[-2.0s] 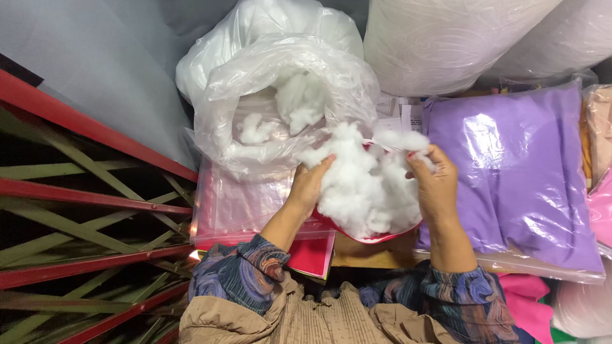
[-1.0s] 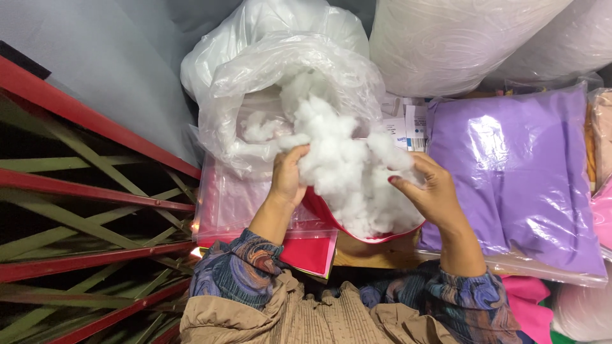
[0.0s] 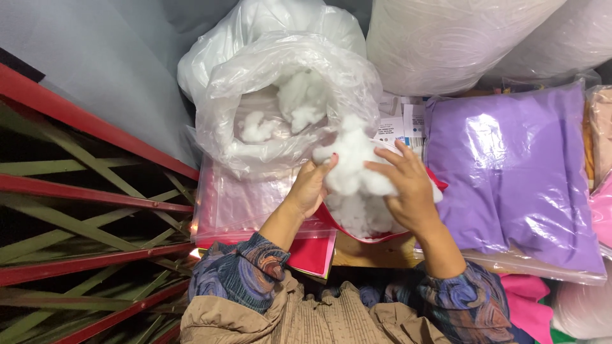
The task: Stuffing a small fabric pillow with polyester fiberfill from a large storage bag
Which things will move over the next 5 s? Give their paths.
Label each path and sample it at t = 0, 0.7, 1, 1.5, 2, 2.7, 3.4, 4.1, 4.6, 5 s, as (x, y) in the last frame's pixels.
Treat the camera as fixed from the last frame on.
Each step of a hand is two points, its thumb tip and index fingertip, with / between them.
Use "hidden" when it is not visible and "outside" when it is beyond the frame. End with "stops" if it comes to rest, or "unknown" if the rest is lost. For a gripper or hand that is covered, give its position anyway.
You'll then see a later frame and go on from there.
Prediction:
white fiberfill clump: (358, 167) (372, 177) (374, 169) (378, 166) (367, 172) (384, 172) (373, 175) stops
left hand: (334, 157)/(338, 154) (366, 190)/(352, 148) (335, 163)/(336, 154) (334, 158)/(326, 139) (333, 175)/(336, 157) (322, 179)/(333, 151) (352, 184)/(353, 139) (359, 179)/(355, 165) (372, 188)/(361, 159) (361, 190)/(358, 173)
right hand: (388, 187)/(366, 165) (395, 168)/(390, 160) (422, 155)/(418, 146) (440, 154)/(449, 139) (378, 196)/(410, 133) (433, 153)/(438, 146) (395, 161)/(403, 150) (400, 154)/(391, 155) (397, 162)/(398, 156) (392, 172)/(395, 160)

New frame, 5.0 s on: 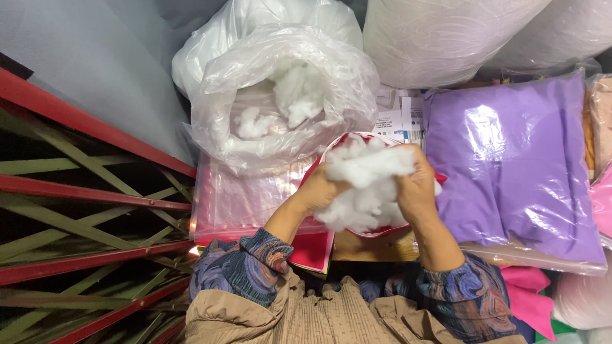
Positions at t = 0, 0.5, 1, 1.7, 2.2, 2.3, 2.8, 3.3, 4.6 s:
white fiberfill clump: (368, 174) (381, 172) (354, 172) (342, 168) (362, 170) (363, 171) (337, 178) (332, 177) (373, 174)
left hand: (359, 185)/(356, 168) (349, 167)/(344, 152) (324, 148)/(316, 133) (336, 158)/(328, 141) (363, 190)/(354, 163) (364, 190)/(352, 160) (302, 133)/(288, 121) (307, 138)/(297, 122) (347, 159)/(339, 152)
right hand: (389, 167)/(393, 154) (466, 132)/(460, 136) (391, 168)/(394, 146) (342, 196)/(346, 181) (358, 181)/(369, 148) (365, 176)/(368, 167) (386, 193)/(389, 183) (366, 217)/(355, 203) (415, 154)/(424, 148)

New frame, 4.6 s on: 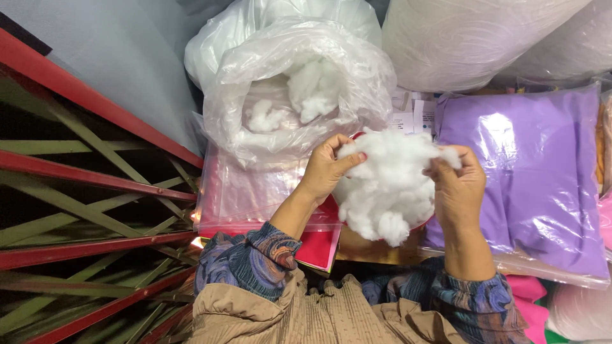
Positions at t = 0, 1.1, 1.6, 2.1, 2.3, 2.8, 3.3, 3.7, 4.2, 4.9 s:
white fiberfill clump: (390, 174) (384, 178) (420, 171) (390, 174) (393, 173) (396, 174) (394, 176) (422, 170) (380, 183) (385, 179)
left hand: (366, 157)/(357, 149) (376, 186)/(377, 166) (342, 197)/(333, 181) (372, 188)/(370, 180) (370, 172)/(369, 158) (366, 209)/(382, 166) (365, 198)/(370, 163) (400, 205)/(398, 148) (351, 214)/(367, 165) (370, 208)/(381, 163)
right hand: (434, 156)/(444, 151) (375, 188)/(397, 154) (442, 163)/(474, 142) (383, 210)/(397, 149) (393, 228)/(387, 179) (396, 191)/(388, 189) (411, 208)/(404, 182) (445, 194)/(442, 156) (391, 214)/(381, 176) (393, 190)/(386, 165)

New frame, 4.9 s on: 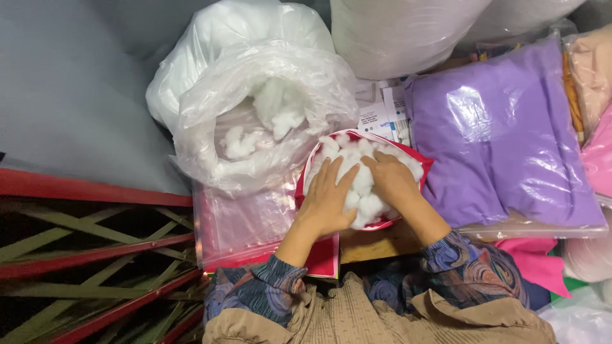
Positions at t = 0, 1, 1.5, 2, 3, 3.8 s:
white fiberfill clump: (361, 182) (357, 178) (360, 173) (363, 172) (315, 158) (315, 158)
white fiberfill clump: (280, 107) (280, 107) (280, 107) (280, 107) (280, 107) (259, 111)
left hand: (355, 212)/(355, 166) (333, 201)/(338, 171) (360, 198)/(352, 158) (353, 196)/(341, 168) (298, 154)/(289, 133) (251, 120)/(252, 125)
right hand: (377, 185)/(365, 163) (367, 200)/(353, 171) (368, 196)/(355, 167) (366, 172)/(369, 145) (360, 174)/(347, 134) (268, 123)/(261, 111)

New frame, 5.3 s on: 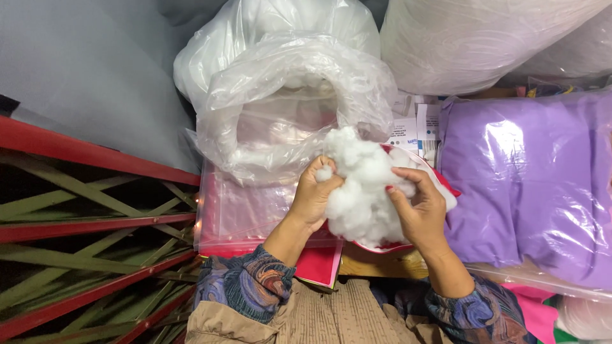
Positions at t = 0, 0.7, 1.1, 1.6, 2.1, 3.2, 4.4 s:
white fiberfill clump: (361, 186) (365, 196) (374, 196) (372, 196) (376, 200) (368, 186) (375, 181)
left hand: (344, 180)/(334, 172) (356, 206)/(351, 144) (351, 195)/(344, 138) (354, 200)/(354, 149) (358, 208)/(365, 160) (343, 186)/(341, 141) (327, 155)/(323, 134)
right hand: (385, 190)/(394, 170) (391, 210)/(378, 182) (419, 174)/(426, 165) (383, 191)/(399, 157) (411, 175)/(416, 166) (386, 197)/(399, 174) (404, 186)/(416, 172)

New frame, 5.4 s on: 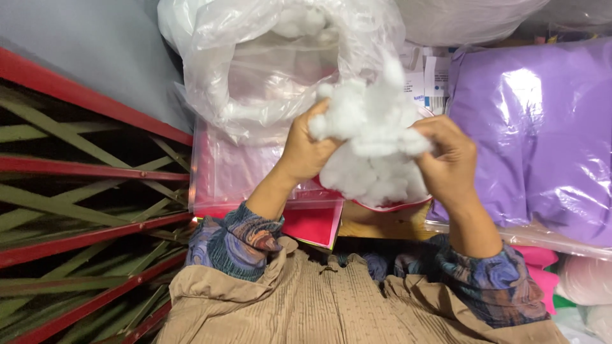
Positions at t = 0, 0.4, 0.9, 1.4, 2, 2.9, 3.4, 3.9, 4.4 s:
white fiberfill clump: (369, 124) (390, 120) (408, 120) (349, 121) (348, 111) (381, 132) (393, 141) (398, 141) (388, 146)
left hand: (348, 137)/(343, 110) (331, 117)/(320, 83) (317, 116)/(307, 81) (321, 149)/(332, 107) (375, 137)/(366, 84) (376, 132)/(373, 119) (366, 134)/(369, 124) (366, 137)/(366, 123) (368, 193)/(387, 143)
right hand: (402, 142)/(408, 138) (475, 124)/(485, 119) (463, 130)/(473, 117) (391, 144)/(395, 131) (394, 135)/(394, 121) (376, 137)/(399, 100) (430, 119)/(439, 106) (425, 129)/(427, 125) (393, 175)/(392, 141)

